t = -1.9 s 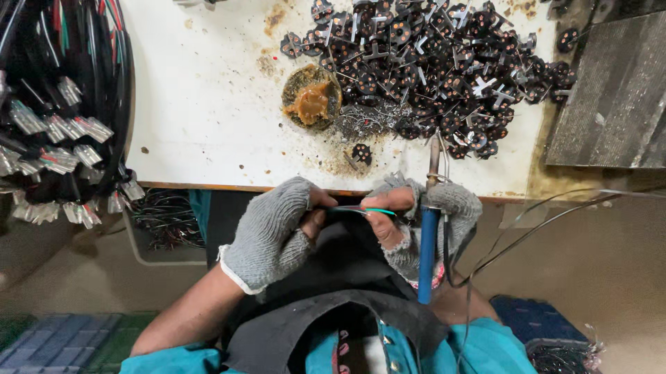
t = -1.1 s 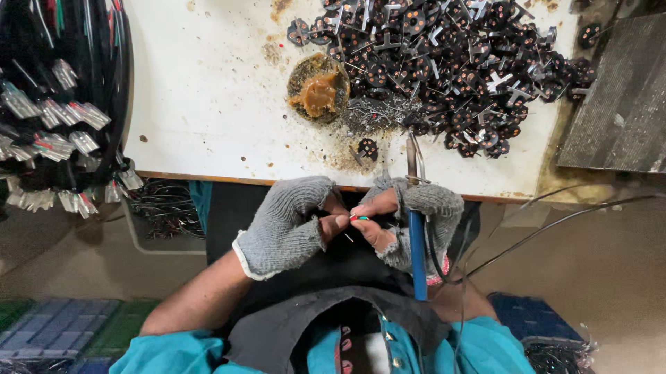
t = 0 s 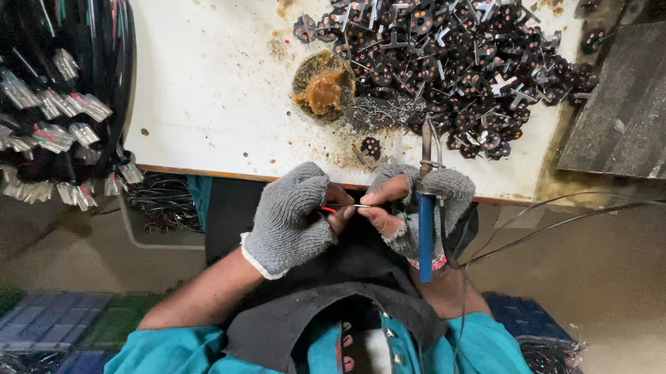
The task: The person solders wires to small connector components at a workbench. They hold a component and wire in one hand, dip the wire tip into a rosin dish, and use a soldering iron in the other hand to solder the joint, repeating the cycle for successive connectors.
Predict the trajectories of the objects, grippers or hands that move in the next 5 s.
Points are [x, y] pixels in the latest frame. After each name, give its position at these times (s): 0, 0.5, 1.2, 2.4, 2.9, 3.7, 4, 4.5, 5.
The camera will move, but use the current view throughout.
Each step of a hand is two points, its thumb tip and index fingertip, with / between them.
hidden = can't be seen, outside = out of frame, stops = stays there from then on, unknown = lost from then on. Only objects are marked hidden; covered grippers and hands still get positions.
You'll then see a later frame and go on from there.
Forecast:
blue-handled soldering iron: [426, 199] [427, 199] [427, 199] [407, 179] [397, 179] [400, 225] [402, 223] [398, 225] [397, 227]
black cable with colored wires: [327, 209] [324, 211] [326, 208] [265, 131] [269, 172] [332, 182] [333, 183] [339, 185] [340, 184]
small round black connector: [370, 148] [370, 148] [370, 148] [367, 154] [354, 166] stops
left hand: [347, 214]/[341, 207] [349, 212]/[342, 205] [351, 211]/[344, 201] [302, 119]/[283, 123] [307, 143]/[295, 149] [345, 178]/[331, 178] [346, 181]/[335, 177] [349, 198]/[340, 171] [351, 200]/[341, 173]
right hand: [365, 204]/[373, 198] [380, 216]/[396, 191] [370, 202]/[386, 192] [374, 171]/[376, 145] [349, 178]/[377, 179] [394, 236]/[389, 203] [384, 219]/[388, 187] [379, 217]/[379, 196] [383, 220]/[379, 206]

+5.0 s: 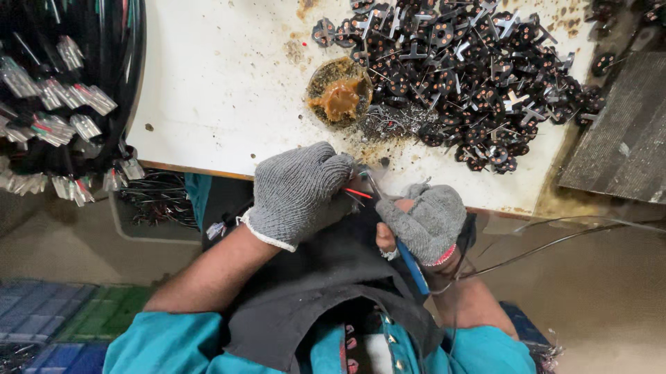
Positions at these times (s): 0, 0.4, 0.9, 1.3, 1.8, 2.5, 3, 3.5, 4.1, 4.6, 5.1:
blue-handled soldering iron: [396, 233] [406, 231] [400, 234] [398, 235] [406, 232] [426, 191] [425, 204] [424, 203] [423, 205] [424, 201] [429, 209]
small round black connector: [362, 172] [362, 171] [361, 172] [362, 170] [363, 171] [361, 170] [363, 171] [362, 165] [348, 146] stops
left hand: [354, 206]/[346, 178] [354, 187]/[346, 177] [355, 200]/[346, 178] [352, 197]/[345, 176] [351, 195]/[344, 178] [355, 192]/[343, 176] [351, 194]/[346, 177] [352, 202]/[348, 193] [349, 211]/[345, 199] [352, 213]/[345, 199] [354, 213]/[343, 208]
right hand: [382, 225]/[380, 211] [387, 227]/[390, 207] [380, 232]/[383, 214] [382, 226]/[380, 216] [384, 225]/[391, 207] [387, 189]/[418, 171] [370, 207]/[401, 187] [371, 202]/[377, 194] [370, 206]/[386, 193] [369, 203]/[380, 195] [380, 211]/[386, 205]

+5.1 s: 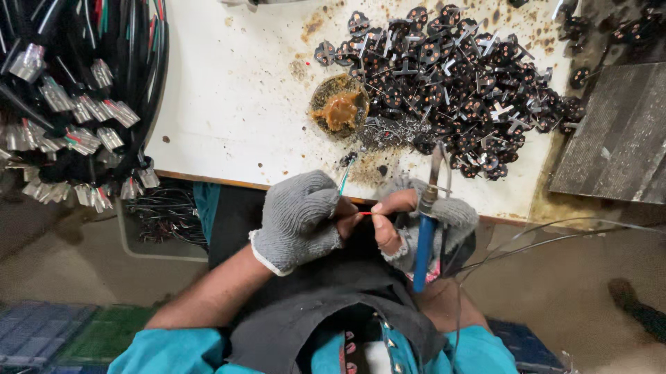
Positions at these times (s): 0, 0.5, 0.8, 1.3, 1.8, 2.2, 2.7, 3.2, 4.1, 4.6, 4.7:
blue-handled soldering iron: [428, 216] [435, 199] [432, 200] [429, 199] [425, 197] [419, 209] [422, 214] [392, 200] [392, 204] stops
black cable with colored wires: [343, 210] [276, 121] [274, 125] [274, 126] [274, 127] [317, 212] [334, 216] [335, 179] [335, 186] [340, 184] [341, 185]
small round black connector: [349, 159] [281, 70] [283, 76] [283, 80] [281, 79] [352, 183] [372, 193] [362, 179] [353, 178] stops
left hand: [355, 220]/[345, 215] [304, 129]/[290, 127] [304, 129]/[290, 127] [305, 127]/[291, 129] [304, 125]/[290, 131] [338, 235]/[325, 227] [360, 236]/[346, 234] [339, 203]/[334, 193] [344, 198]/[335, 188] [345, 188]/[332, 186] [345, 189]/[331, 190]
right hand: [380, 219]/[386, 214] [393, 179]/[429, 184] [392, 178]/[420, 183] [391, 179]/[415, 181] [391, 179]/[404, 184] [359, 208]/[394, 200] [368, 201]/[384, 184] [367, 184]/[367, 182] [358, 191]/[369, 188] [367, 187]/[365, 184] [366, 185]/[364, 185]

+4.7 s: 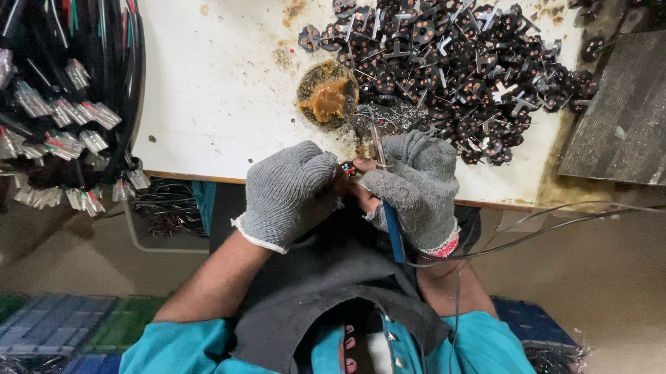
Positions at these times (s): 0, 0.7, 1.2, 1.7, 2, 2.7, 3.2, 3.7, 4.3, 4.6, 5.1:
blue-handled soldering iron: [386, 195] [396, 213] [401, 225] [391, 229] [391, 228] [401, 230] [395, 230] [391, 231] [473, 162] [445, 185] [398, 201]
small round black connector: hidden hidden hidden hidden hidden hidden hidden hidden [428, 128] [417, 150] [396, 150]
left hand: [342, 180]/[327, 182] [344, 189]/[335, 185] [347, 183]/[338, 174] [347, 190]/[340, 174] [345, 190]/[341, 171] [348, 184]/[337, 178] [348, 193]/[339, 173] [347, 180]/[337, 175] stops
right hand: [363, 175]/[360, 176] [362, 217]/[375, 178] [381, 221]/[384, 199] [374, 222]/[373, 209] [374, 220]/[372, 208] [383, 223]/[383, 203] [376, 218]/[383, 227] [371, 227]/[375, 215] [431, 141]/[460, 134] [416, 164]/[424, 161] [370, 178]/[373, 171]

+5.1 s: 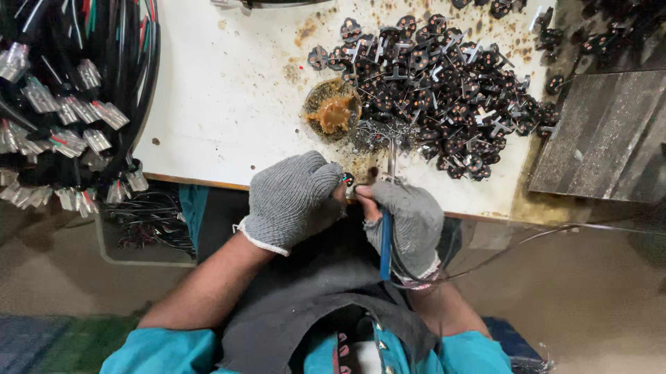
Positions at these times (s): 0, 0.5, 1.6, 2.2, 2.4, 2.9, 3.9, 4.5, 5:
blue-handled soldering iron: [388, 211] [374, 199] [397, 176] [392, 193] [390, 196] [423, 210] [409, 211] [409, 219] [414, 204]
black cable with colored wires: [340, 183] [340, 182] outside stops
black cable with colored wires: hidden hidden [153, 84] [151, 84] [155, 86] [326, 214] [352, 213] [343, 212] [338, 198]
small round black connector: [387, 164] [368, 163] hidden [360, 176] stops
left hand: [339, 186]/[329, 186] [338, 187]/[331, 183] [432, 227]/[440, 209] [171, 114]/[139, 111] [141, 102]/[125, 110] [296, 221]/[298, 224] [346, 225]/[342, 213] [342, 218]/[347, 211] [340, 203]/[343, 198]
right hand: [362, 189]/[366, 183] [365, 194]/[355, 182] [371, 174]/[373, 163] [353, 185]/[371, 177] [349, 185]/[369, 175] [366, 208]/[382, 193] [363, 218]/[366, 211] [359, 214]/[363, 212] [358, 211]/[375, 207]

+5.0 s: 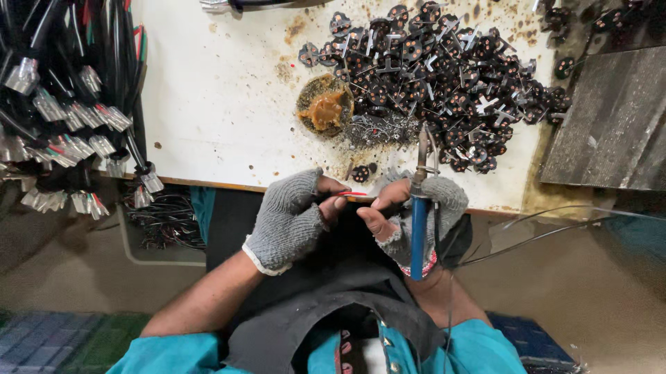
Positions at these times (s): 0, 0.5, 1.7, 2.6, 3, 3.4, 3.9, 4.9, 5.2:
blue-handled soldering iron: [419, 201] [415, 199] [403, 192] [395, 205] [397, 222] [399, 234] [392, 237] [401, 236] [400, 237]
black cable with colored wires: [335, 195] [335, 202] [263, 133] [318, 188] [329, 185] [332, 183] stops
left hand: [343, 201]/[346, 196] [350, 209]/[343, 204] [298, 125]/[285, 128] [332, 189]/[326, 185] [336, 187]/[332, 183] [339, 186]/[332, 180] [344, 194]/[334, 183] stops
right hand: [362, 208]/[380, 204] [364, 204]/[381, 194] [371, 176]/[380, 164] [351, 212]/[370, 182] [373, 230]/[389, 191] [375, 224]/[378, 208] [376, 224]/[374, 209] [382, 230]/[382, 213] [380, 229]/[377, 215]

